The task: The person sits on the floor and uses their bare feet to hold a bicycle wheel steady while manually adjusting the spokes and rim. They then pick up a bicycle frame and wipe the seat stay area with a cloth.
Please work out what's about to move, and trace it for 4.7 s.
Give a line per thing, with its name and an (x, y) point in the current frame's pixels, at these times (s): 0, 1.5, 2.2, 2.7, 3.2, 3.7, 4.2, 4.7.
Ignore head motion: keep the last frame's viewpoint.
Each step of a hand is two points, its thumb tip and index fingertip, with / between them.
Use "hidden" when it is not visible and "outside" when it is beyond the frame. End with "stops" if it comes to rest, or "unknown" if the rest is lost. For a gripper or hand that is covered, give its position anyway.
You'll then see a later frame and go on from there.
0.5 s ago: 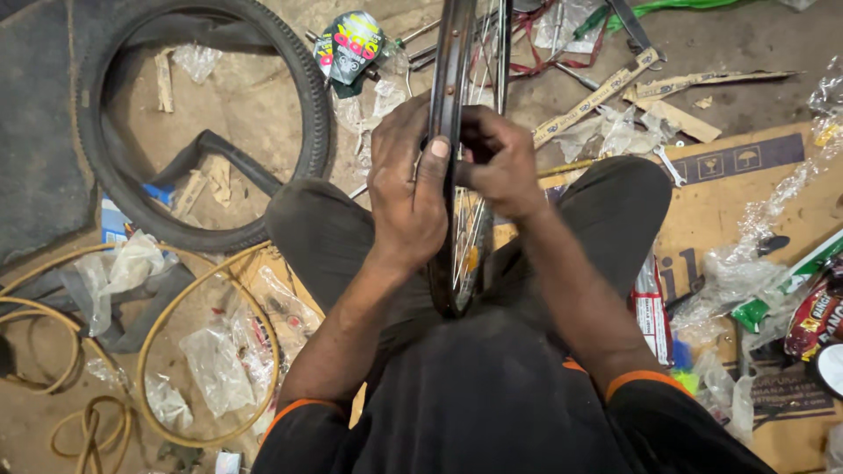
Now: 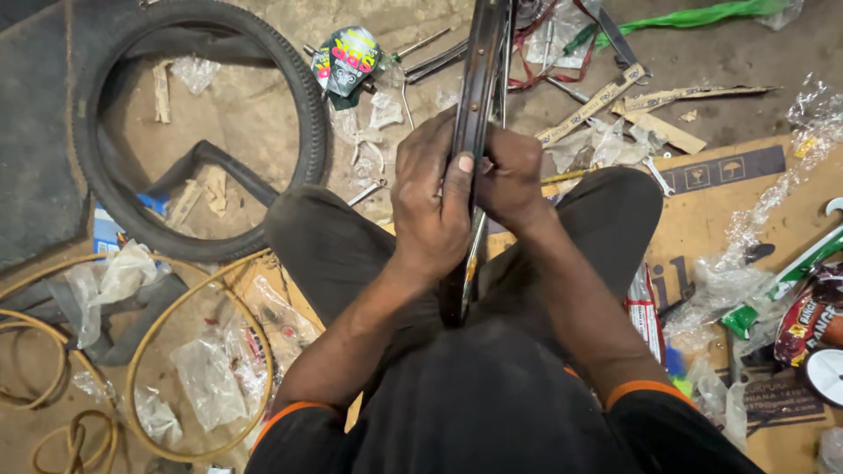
black spoked bicycle wheel: (479, 138) (492, 142) (485, 148) (482, 150) (485, 137) (512, 151) (503, 150) (476, 152)
small metal spoke wrench: hidden hidden hidden hidden hidden (575, 192) (559, 114) (560, 129)
left hand: (462, 156)/(456, 118) (475, 179)/(461, 131) (468, 160)/(458, 119) (471, 162)/(458, 115) (481, 118)/(465, 80) (516, 213)/(488, 147) (491, 259)/(466, 215) (482, 184)/(459, 121)
right hand: (461, 158)/(469, 150) (500, 180)/(476, 157) (478, 156)/(481, 143) (472, 168)/(476, 138) (482, 137)/(488, 134) (583, 195)/(579, 180) (565, 103)/(544, 103) (567, 118)/(555, 115)

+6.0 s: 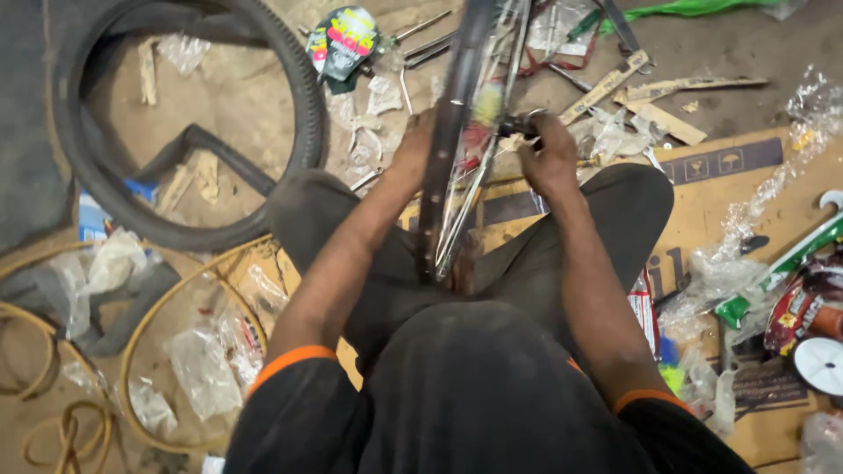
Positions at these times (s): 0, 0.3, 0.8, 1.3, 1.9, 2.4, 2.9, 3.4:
black spoked bicycle wheel: (474, 121) (470, 124) (517, 117) (521, 122) (516, 128) (516, 129) (512, 98) (546, 106)
small metal spoke wrench: (529, 126) (520, 127) hidden hidden hidden hidden (596, 90) hidden
left hand: (453, 137)/(453, 105) (462, 148)/(459, 125) (473, 86)/(464, 99) (470, 95)/(462, 103) (470, 95)/(461, 106) (472, 82)/(462, 91) (495, 159)/(472, 94) (564, 192)/(552, 113)
right hand: (519, 143)/(527, 122) (493, 166)/(511, 129) (548, 96)/(544, 101) (543, 106)/(545, 116) (543, 125)/(537, 135) (539, 120)/(532, 135) (574, 91)/(568, 100) (675, 11)/(651, 28)

